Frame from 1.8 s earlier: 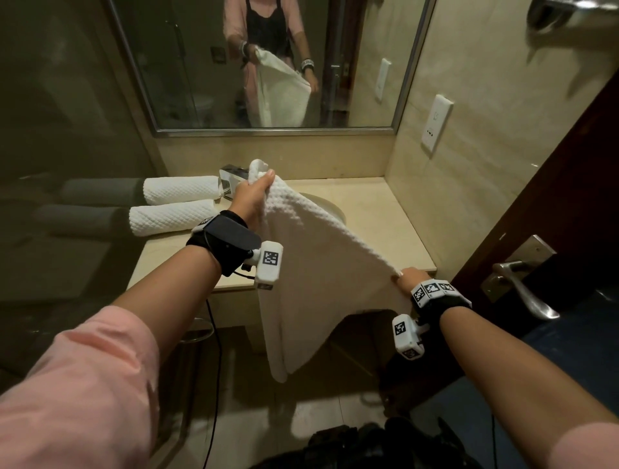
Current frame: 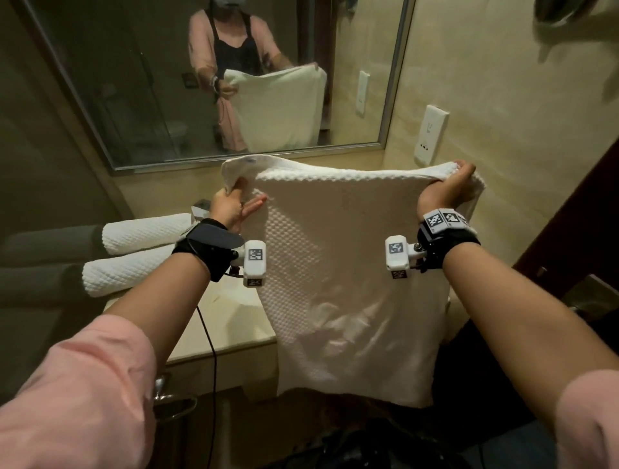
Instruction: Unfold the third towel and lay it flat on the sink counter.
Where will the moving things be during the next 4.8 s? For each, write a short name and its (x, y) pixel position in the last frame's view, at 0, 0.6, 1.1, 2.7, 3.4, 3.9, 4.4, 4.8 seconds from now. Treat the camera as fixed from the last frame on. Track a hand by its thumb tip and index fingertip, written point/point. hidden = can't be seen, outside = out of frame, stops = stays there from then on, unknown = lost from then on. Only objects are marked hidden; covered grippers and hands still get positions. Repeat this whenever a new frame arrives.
white textured towel: (353, 285) (341, 247) (338, 262) (334, 263) (327, 263) (334, 264) (342, 260) (345, 262)
left hand: (244, 183)/(243, 182) (258, 181)/(256, 186) (265, 213)/(263, 213) (274, 217)/(270, 216) (284, 248)/(281, 252) (275, 280)/(272, 283) (281, 324)/(269, 323) (283, 334)/(272, 333)
right hand: (441, 179)/(460, 165) (380, 167)/(376, 156) (364, 195)/(367, 197) (359, 205)/(365, 198) (381, 260)/(388, 258) (405, 300)/(417, 302) (414, 321)/(423, 323) (418, 322)/(426, 323)

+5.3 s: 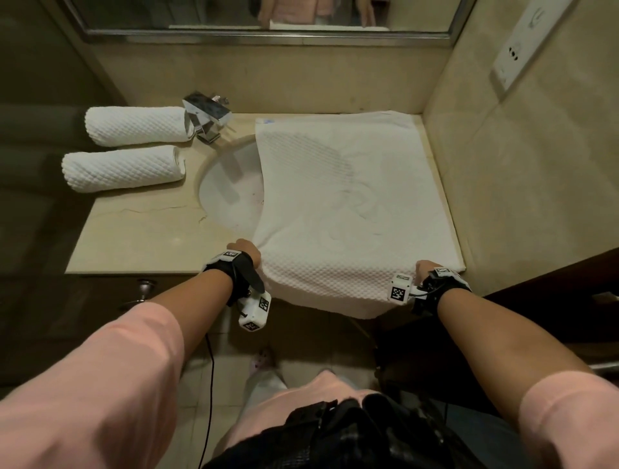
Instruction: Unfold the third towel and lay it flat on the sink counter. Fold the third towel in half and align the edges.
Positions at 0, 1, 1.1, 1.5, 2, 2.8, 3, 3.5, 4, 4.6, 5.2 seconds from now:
left hand: (272, 249)/(247, 259) (260, 253)/(253, 264) (256, 260)/(250, 266) (255, 266)/(252, 258) (258, 242)/(253, 254) (247, 257)/(244, 263) (247, 257)/(240, 263) (252, 238)/(245, 242) (234, 192)/(239, 194) (245, 191)/(242, 195) (268, 183)/(272, 188)
right hand: (412, 284)/(423, 270) (407, 268)/(423, 255) (410, 270)/(421, 255) (421, 269)/(419, 269) (419, 275)/(414, 268) (412, 268)/(413, 266) (408, 266)/(416, 260) (402, 258)/(404, 266) (274, 213)/(281, 222) (242, 224)/(260, 223) (263, 229)/(263, 225)

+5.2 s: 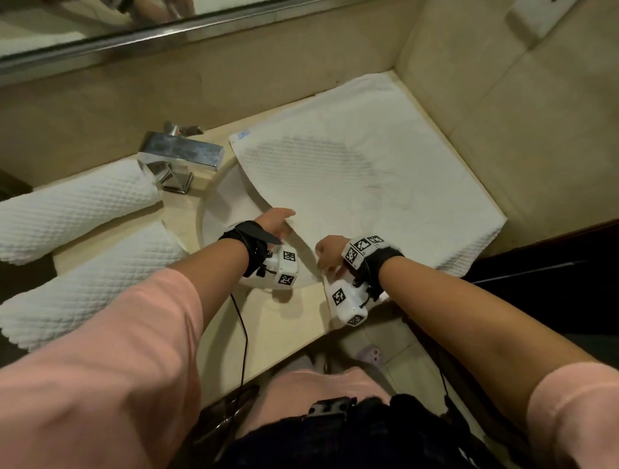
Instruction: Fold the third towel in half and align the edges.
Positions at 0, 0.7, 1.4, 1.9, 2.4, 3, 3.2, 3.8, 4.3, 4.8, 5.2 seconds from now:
white textured towel: (377, 189) (386, 183) (410, 191) (397, 196) (386, 199) (388, 195) (389, 195) (391, 194) (390, 191) stops
left hand: (294, 213)/(297, 215) (332, 168)/(303, 167) (400, 104)/(397, 59) (428, 116)/(425, 112) (348, 103)/(347, 99) (346, 97)/(349, 92) (344, 93)/(341, 89) (340, 74)/(329, 82) (325, 82)/(325, 89) (322, 87)/(316, 97) (321, 97)/(319, 98)
right hand: (322, 271)/(323, 267) (390, 237)/(390, 240) (487, 181)/(501, 198) (477, 185)/(479, 192) (419, 127)/(425, 113) (413, 119)/(403, 107) (416, 117)/(403, 106) (421, 72)/(420, 81) (408, 72)/(403, 78) (394, 68)/(390, 77) (392, 72)/(392, 73)

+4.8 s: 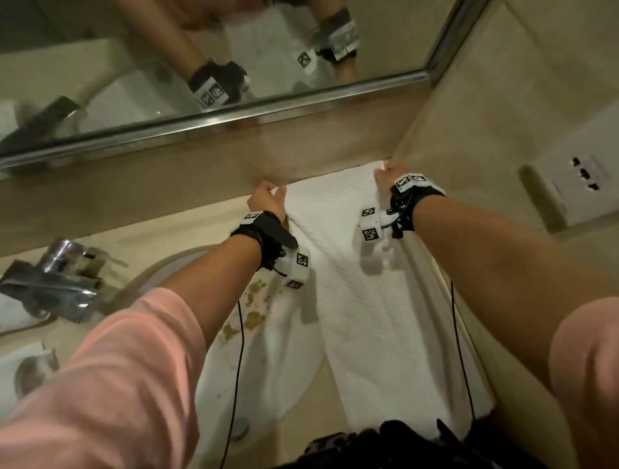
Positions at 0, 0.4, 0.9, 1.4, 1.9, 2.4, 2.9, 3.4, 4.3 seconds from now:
left hand: (282, 185)/(277, 191) (282, 194)/(280, 193) (280, 188)/(272, 189) (282, 192)/(275, 191) (280, 195)/(277, 195) (275, 193)/(271, 193) (270, 196)/(274, 188) (300, 193)/(303, 191) (357, 211)/(357, 184)

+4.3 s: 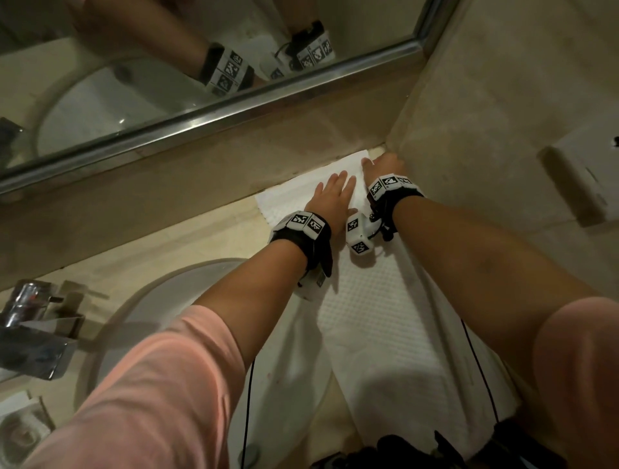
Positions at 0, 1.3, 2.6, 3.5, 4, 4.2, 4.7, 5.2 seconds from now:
white textured towel: (372, 295) (381, 297) (381, 291) (380, 299) (381, 306) (383, 306) (386, 315) (388, 317)
left hand: (353, 208)/(350, 178) (395, 204)/(375, 171) (442, 305)/(452, 297) (444, 307)/(452, 298) (475, 356)/(448, 311) (477, 360)/(449, 306) (490, 368)/(456, 309) (494, 366)/(456, 310)
right hand: (365, 159)/(376, 168) (452, 279)/(449, 288) (465, 325)/(470, 339) (467, 335)/(474, 337) (486, 417)/(498, 422) (494, 441)/(497, 436) (536, 449)/(516, 444) (530, 425)/(525, 459)

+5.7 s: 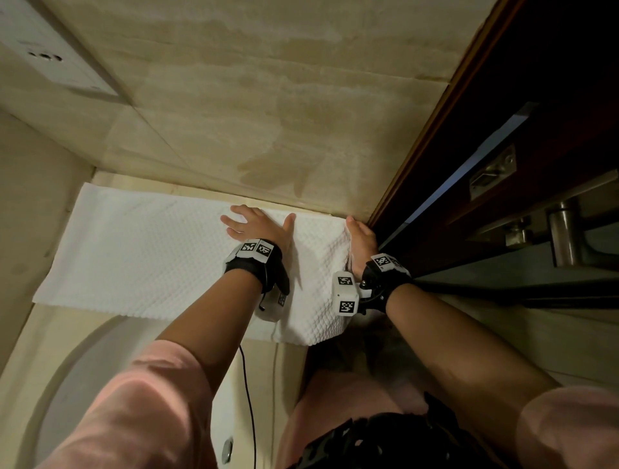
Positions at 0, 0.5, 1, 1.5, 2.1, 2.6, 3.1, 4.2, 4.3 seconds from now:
white textured towel: (198, 263) (199, 264) (200, 263) (199, 264) (196, 257) (213, 262) (230, 270) (244, 291) (242, 290)
left hand: (292, 214)/(245, 210) (291, 214)/(245, 211) (292, 213)/(245, 210) (292, 214)/(245, 210) (267, 226)/(247, 213) (229, 287)/(226, 283) (305, 349)/(314, 354) (322, 338)/(308, 334) (317, 344)/(307, 342)
right hand: (344, 220)/(339, 222) (343, 228)/(341, 228) (348, 223)/(342, 224) (337, 223)/(334, 237) (354, 272)/(349, 277) (349, 282)/(346, 289) (364, 292)/(367, 301) (342, 258)/(346, 238) (336, 255)/(342, 236)

